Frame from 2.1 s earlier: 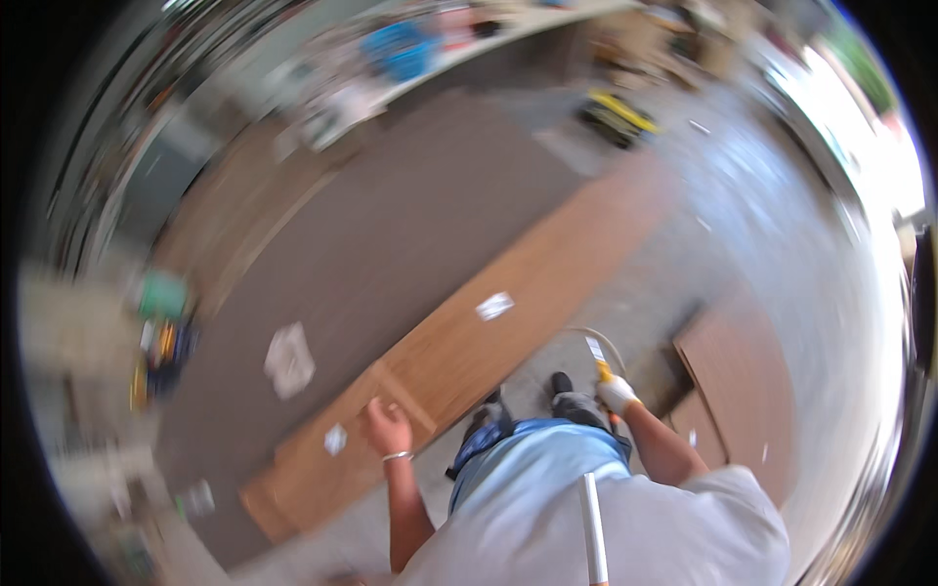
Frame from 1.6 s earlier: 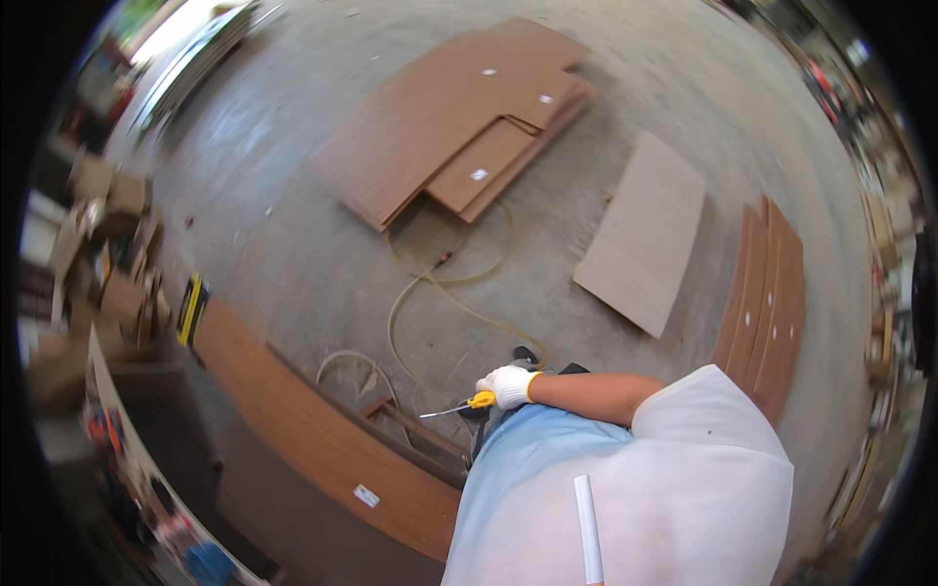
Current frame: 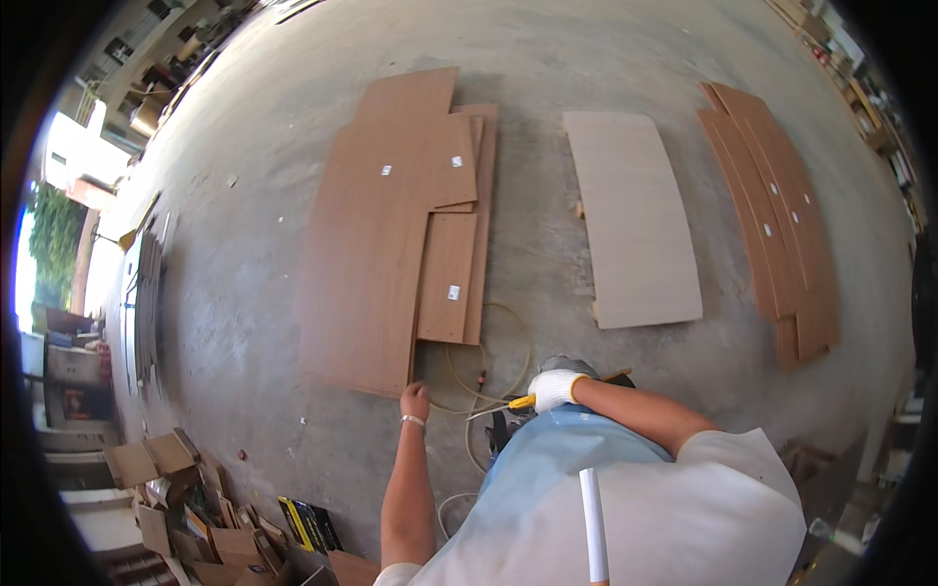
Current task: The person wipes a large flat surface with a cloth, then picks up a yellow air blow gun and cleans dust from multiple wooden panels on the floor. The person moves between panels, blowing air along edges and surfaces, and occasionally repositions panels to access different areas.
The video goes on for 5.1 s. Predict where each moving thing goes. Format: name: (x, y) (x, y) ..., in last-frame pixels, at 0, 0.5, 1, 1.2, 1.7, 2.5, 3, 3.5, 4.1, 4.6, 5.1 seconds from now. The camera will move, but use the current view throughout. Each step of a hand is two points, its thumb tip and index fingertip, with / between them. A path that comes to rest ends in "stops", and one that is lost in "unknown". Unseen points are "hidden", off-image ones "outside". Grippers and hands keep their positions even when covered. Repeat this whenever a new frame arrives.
yellow air blow gun with hose: (520, 401) (496, 349) (539, 195) (544, 211) (531, 197) (531, 204) (512, 227) (487, 252) (505, 167) (530, 268) (534, 210)
narrow brown wooden panel with white label: (451, 160) (451, 160) (451, 160) (451, 160) (467, 164) (478, 169) (460, 173) (413, 160) (418, 200) (424, 235) (437, 267)
left hand: (442, 383)/(440, 379) (472, 451)/(475, 454) (494, 292)/(498, 296) (479, 243)/(483, 245) (465, 212)/(445, 223) (478, 227)/(474, 236) (463, 241)/(464, 252) (428, 253)/(419, 259) (427, 298)/(414, 293) (435, 308)/(415, 310) (455, 310)/(435, 312)
right hand: (554, 404)/(553, 400) (511, 338)/(514, 337) (538, 201)/(547, 206) (542, 212)/(551, 215) (526, 201)/(530, 205) (519, 204)/(522, 210) (498, 235)/(505, 237) (482, 262)/(487, 260) (511, 178)/(508, 180) (545, 267)/(550, 266) (547, 220)/(552, 222)

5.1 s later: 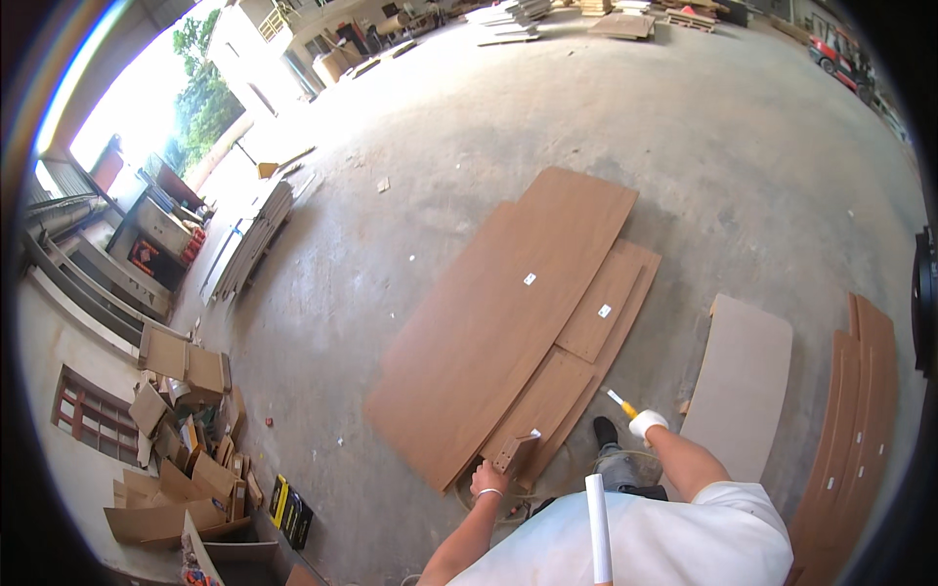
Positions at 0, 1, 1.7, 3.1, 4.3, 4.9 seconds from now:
yellow air blow gun with hose: (629, 410) (613, 444) (556, 372) (539, 379) (545, 369) (663, 375)
narrow brown wooden panel with white label: (511, 453) (509, 458) (477, 490) (540, 405) (534, 385) (549, 372)
left hand: (509, 471)/(491, 462) (471, 461)/(460, 453) (406, 567)/(404, 558) outside (521, 457)/(513, 437) (534, 391)/(542, 380)
right hand: (634, 427)/(638, 428) (621, 452)/(624, 445) (548, 392)/(551, 396) (547, 391)/(536, 371) (545, 387)/(546, 368) (657, 383)/(658, 379)

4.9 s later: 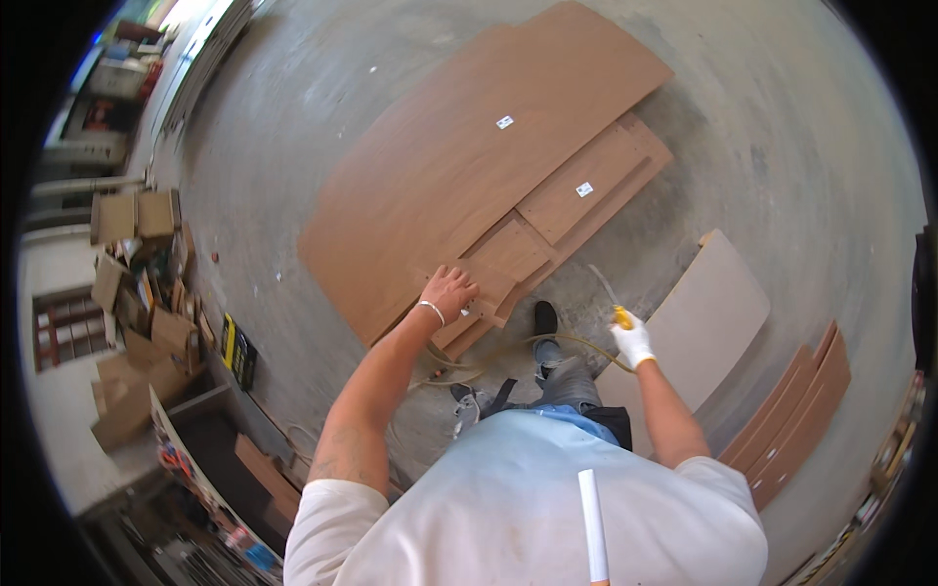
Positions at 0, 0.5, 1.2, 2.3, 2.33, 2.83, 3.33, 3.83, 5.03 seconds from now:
yellow air blow gun with hose: (621, 316) (607, 316) (570, 324) (521, 358) (525, 346) (574, 329) (476, 390) (432, 479) (415, 504)
narrow brown wooden panel with white label: (481, 290) (457, 306) (437, 323) (448, 299) (449, 299) (437, 350) (422, 452) (419, 522) (352, 541)
left hand: (463, 297)/(475, 285) (435, 342)/(419, 333) (426, 346)/(405, 349) (434, 316)/(413, 312) (436, 318)/(414, 314) (419, 377)/(413, 379) (428, 481)/(421, 485) (428, 543)/(431, 546) (384, 583)/(385, 577)
right hand: (611, 323)/(613, 316) (607, 334)/(610, 338) (579, 338)/(583, 338) (544, 361)/(547, 358) (545, 354)/(547, 351) (586, 332)/(591, 331) (489, 392)/(488, 383) (441, 483)/(444, 474) (426, 514)/(425, 505)

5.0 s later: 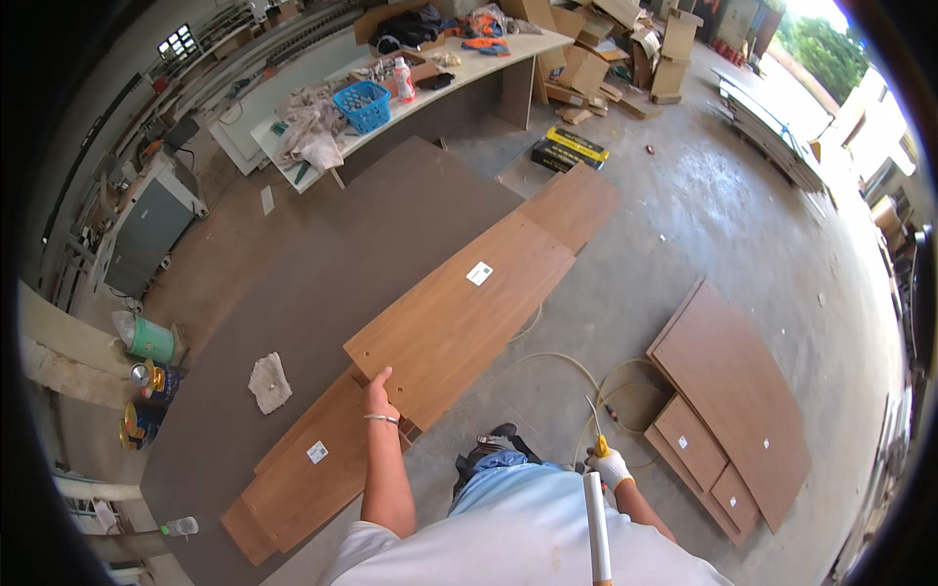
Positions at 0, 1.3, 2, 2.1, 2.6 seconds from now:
yellow air blow gun with hose: (601, 445) (594, 494) (648, 563) (637, 557) (656, 532)
narrow brown wooden panel with white label: (460, 311) (470, 276) (462, 228) stops
left hand: (392, 366)/(390, 361) (477, 330)/(483, 296) (581, 411)/(573, 408) (584, 418)/(578, 413) (650, 413)/(641, 401)
right hand: (594, 461)/(593, 454) (594, 502)/(592, 496) (640, 562)/(635, 564) (632, 557)/(626, 559) (655, 529)/(655, 530)

